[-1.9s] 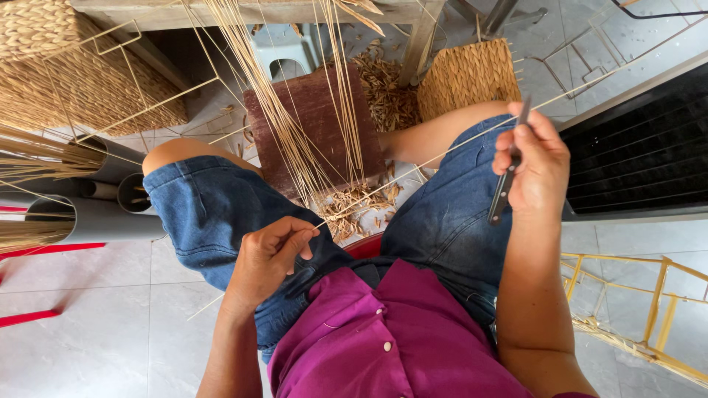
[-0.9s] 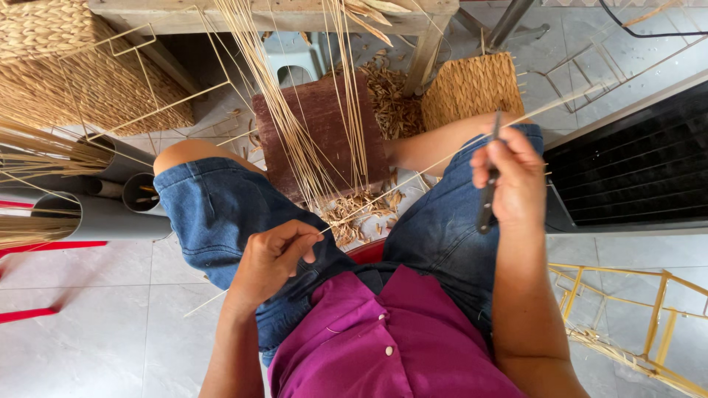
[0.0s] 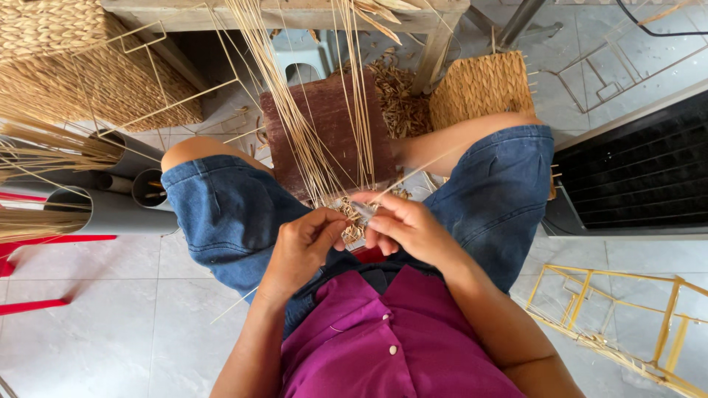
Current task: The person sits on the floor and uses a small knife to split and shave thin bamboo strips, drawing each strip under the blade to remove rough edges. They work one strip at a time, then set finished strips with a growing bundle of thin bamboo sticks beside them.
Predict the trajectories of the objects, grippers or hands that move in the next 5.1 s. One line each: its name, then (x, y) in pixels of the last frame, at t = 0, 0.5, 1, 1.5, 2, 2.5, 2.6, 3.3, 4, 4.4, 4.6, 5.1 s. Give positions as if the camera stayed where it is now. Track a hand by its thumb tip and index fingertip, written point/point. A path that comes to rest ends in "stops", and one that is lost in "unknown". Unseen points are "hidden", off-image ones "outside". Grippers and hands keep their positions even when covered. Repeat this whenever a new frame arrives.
small black-handled knife: (382, 224) (494, 178) (525, 173) (452, 197) (445, 199) (443, 200) (442, 201) (433, 198) (405, 219) (408, 207) (444, 188) (519, 164)
thin bamboo strip: (374, 200) (400, 185) (217, 131) (322, 61) hidden hidden hidden hidden hidden hidden hidden hidden
thin bamboo strip: (305, 97) (305, 97) (305, 97) (305, 97) (305, 97) (290, 19) (291, 9) outside (343, 169) (383, 188) (386, 193) (369, 213)
left hand: (339, 224)/(345, 223) (309, 238)/(317, 241) (208, 169)/(224, 160) (316, 27)/(321, 27) (323, 64)/(307, 48) (307, 64)/(306, 68) (306, 49)/(309, 52) outside (344, 185)/(354, 188) (347, 223)/(353, 223) (322, 241)/(329, 239) (283, 260)/(291, 257)
right hand: (380, 215)/(364, 195) (497, 145)/(489, 135) (543, 138)/(535, 125) (451, 164)/(441, 157) (442, 170)/(431, 163) (438, 173)/(427, 166) (437, 173)/(426, 166) (426, 179)/(415, 164) (398, 204)/(380, 182) (401, 194)/(385, 178) (444, 172)/(429, 154) (528, 145)/(525, 122)

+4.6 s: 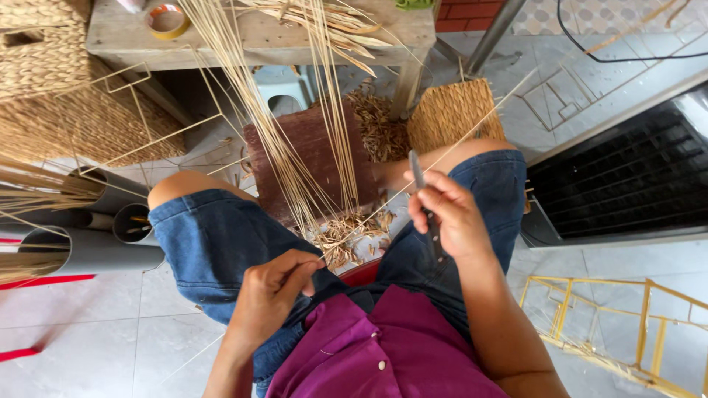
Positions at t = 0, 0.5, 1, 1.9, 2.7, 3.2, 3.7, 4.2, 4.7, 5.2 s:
small black-handled knife: (426, 208) (493, 182) (477, 199) (484, 183) (445, 198) (447, 199) (497, 183) (393, 227) (421, 205) (517, 177)
thin bamboo strip: (371, 216) (357, 236) (325, 225) (331, 233) (321, 227) (320, 231) (313, 229) (315, 238) (337, 232) (301, 233)
left hand: (312, 266)/(318, 264) (274, 288)/(282, 284) (251, 288)/(260, 283) (246, 293)/(254, 286) (246, 287)/(254, 282) (248, 287)/(256, 282) (242, 285)/(250, 280) (291, 266)/(299, 259) (292, 271)/(297, 266) (260, 273)/(267, 268)
right hand: (424, 193)/(409, 177) (499, 164)/(494, 144) (479, 186)/(490, 136) (478, 177)/(483, 144) (442, 191)/(446, 149) (443, 192)/(443, 152) (495, 169)/(510, 130) (390, 230)/(376, 197) (416, 198)/(404, 181) (519, 154)/(523, 127)

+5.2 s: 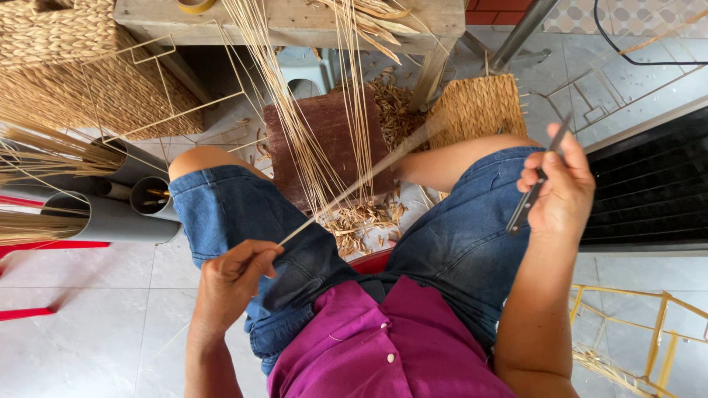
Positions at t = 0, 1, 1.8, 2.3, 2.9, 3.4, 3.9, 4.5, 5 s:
small black-handled knife: (540, 177) (455, 191) (373, 242) (458, 193) (439, 211) (434, 201) (524, 177) (417, 217) (390, 232)
thin bamboo strip: (321, 214) (357, 210) (361, 209) (361, 210) (342, 214) (359, 214) (324, 202) (308, 216) (272, 202)
left hand: (272, 254)/(279, 249) (299, 246)/(304, 242) (328, 239)/(333, 234) (301, 245)/(308, 238) (317, 236)/(322, 230) (320, 240)/(324, 236) (271, 236)/(274, 228) (307, 242)/(306, 232) (316, 209)/(330, 194)
right hand: (545, 154)/(551, 126) (455, 176)/(445, 157) (367, 236)/(350, 213) (456, 177)/(445, 159) (434, 199)/(422, 171) (430, 189)/(416, 172) (527, 155)/(530, 130) (400, 217)/(411, 213) (376, 233)/(378, 218)

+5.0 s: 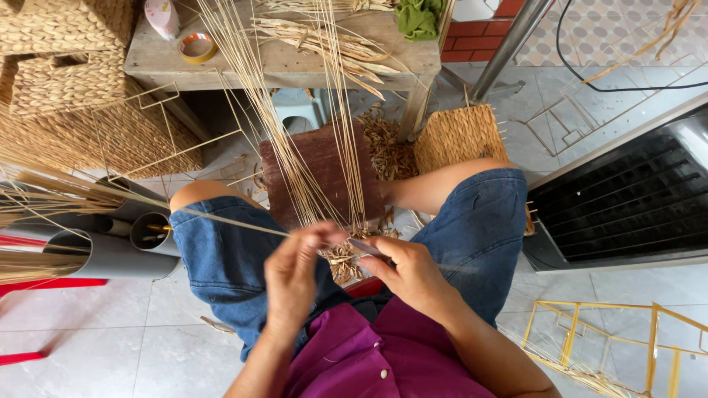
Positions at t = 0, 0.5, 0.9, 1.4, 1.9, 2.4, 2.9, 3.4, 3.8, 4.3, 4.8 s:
small black-handled knife: (379, 255) (408, 226) (376, 252) (409, 233) (482, 207) (446, 221) (383, 244) (481, 203) (509, 202) (366, 251) (458, 210)
thin bamboo strip: (265, 230) (343, 219) (397, 211) (370, 228) (351, 244) (330, 227) (359, 232) (345, 241) (319, 228) (355, 235) (351, 239)
left hand: (307, 234)/(320, 221) (178, 161)/(197, 147) (332, 267)/(348, 267) (326, 264)/(331, 260) (293, 279)/(299, 275) (296, 266)/(305, 263) (325, 267)/(330, 265) (290, 276)/(296, 274) (284, 267)/(293, 265) (332, 263)/(337, 260) (302, 273)/(307, 267)
right hand: (366, 256)/(368, 242) (404, 224)/(389, 212) (374, 251)/(359, 230) (404, 218)/(388, 210) (484, 186)/(477, 172) (440, 207)/(429, 185) (376, 236)/(361, 225) (482, 182)/(475, 167) (512, 177)/(509, 161) (363, 246)/(349, 239) (457, 189)/(446, 175)

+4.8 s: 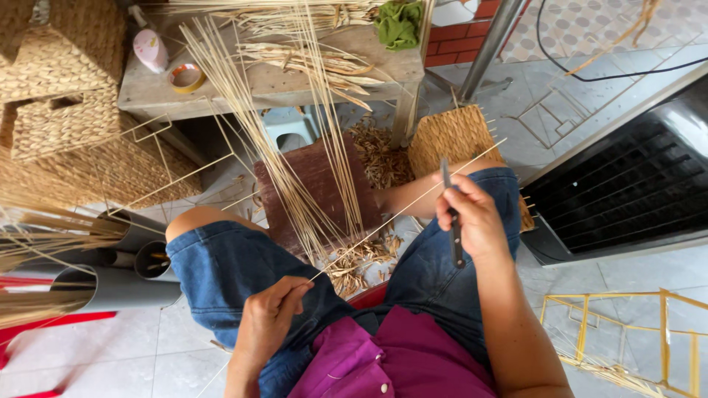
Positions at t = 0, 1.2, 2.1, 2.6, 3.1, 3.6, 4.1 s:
small black-handled knife: (452, 213) (378, 255) (504, 202) (363, 267) (464, 210) (484, 202) (463, 215)
thin bamboo strip: (348, 251) (354, 250) (312, 247) (351, 250) (349, 248) (188, 224) (290, 134)
left hand: (302, 290)/(307, 283) (318, 290)/(327, 289) (285, 289)/(295, 290) (332, 277)/(341, 274) (286, 302)/(296, 301) (205, 252)/(212, 249) (292, 138)/(297, 134)
right hand: (450, 192)/(438, 179) (372, 248)/(355, 241) (502, 176)/(496, 161) (358, 264)/(344, 253) (459, 187)/(451, 176) (491, 176)/(484, 164) (464, 189)/(455, 179)

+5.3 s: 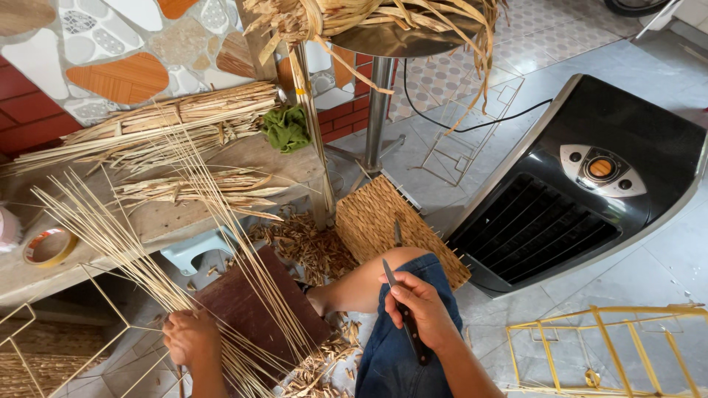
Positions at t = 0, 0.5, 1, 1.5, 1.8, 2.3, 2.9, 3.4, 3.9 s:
bundle of thin bamboo sticks: (168, 294) (172, 298) (176, 308) (173, 315) (175, 314) (167, 311) (175, 314) (169, 314) (169, 314)
thin bamboo strip: hidden hidden hidden hidden hidden hidden hidden (180, 322) (117, 328)
left hand: (204, 308)/(188, 314) (211, 300)/(197, 317) (215, 310)/(194, 320) (200, 320)/(179, 332) (195, 318)/(188, 327) (187, 315)/(181, 320) (206, 316)/(196, 320) (187, 311)/(185, 314) (104, 324)/(108, 319)

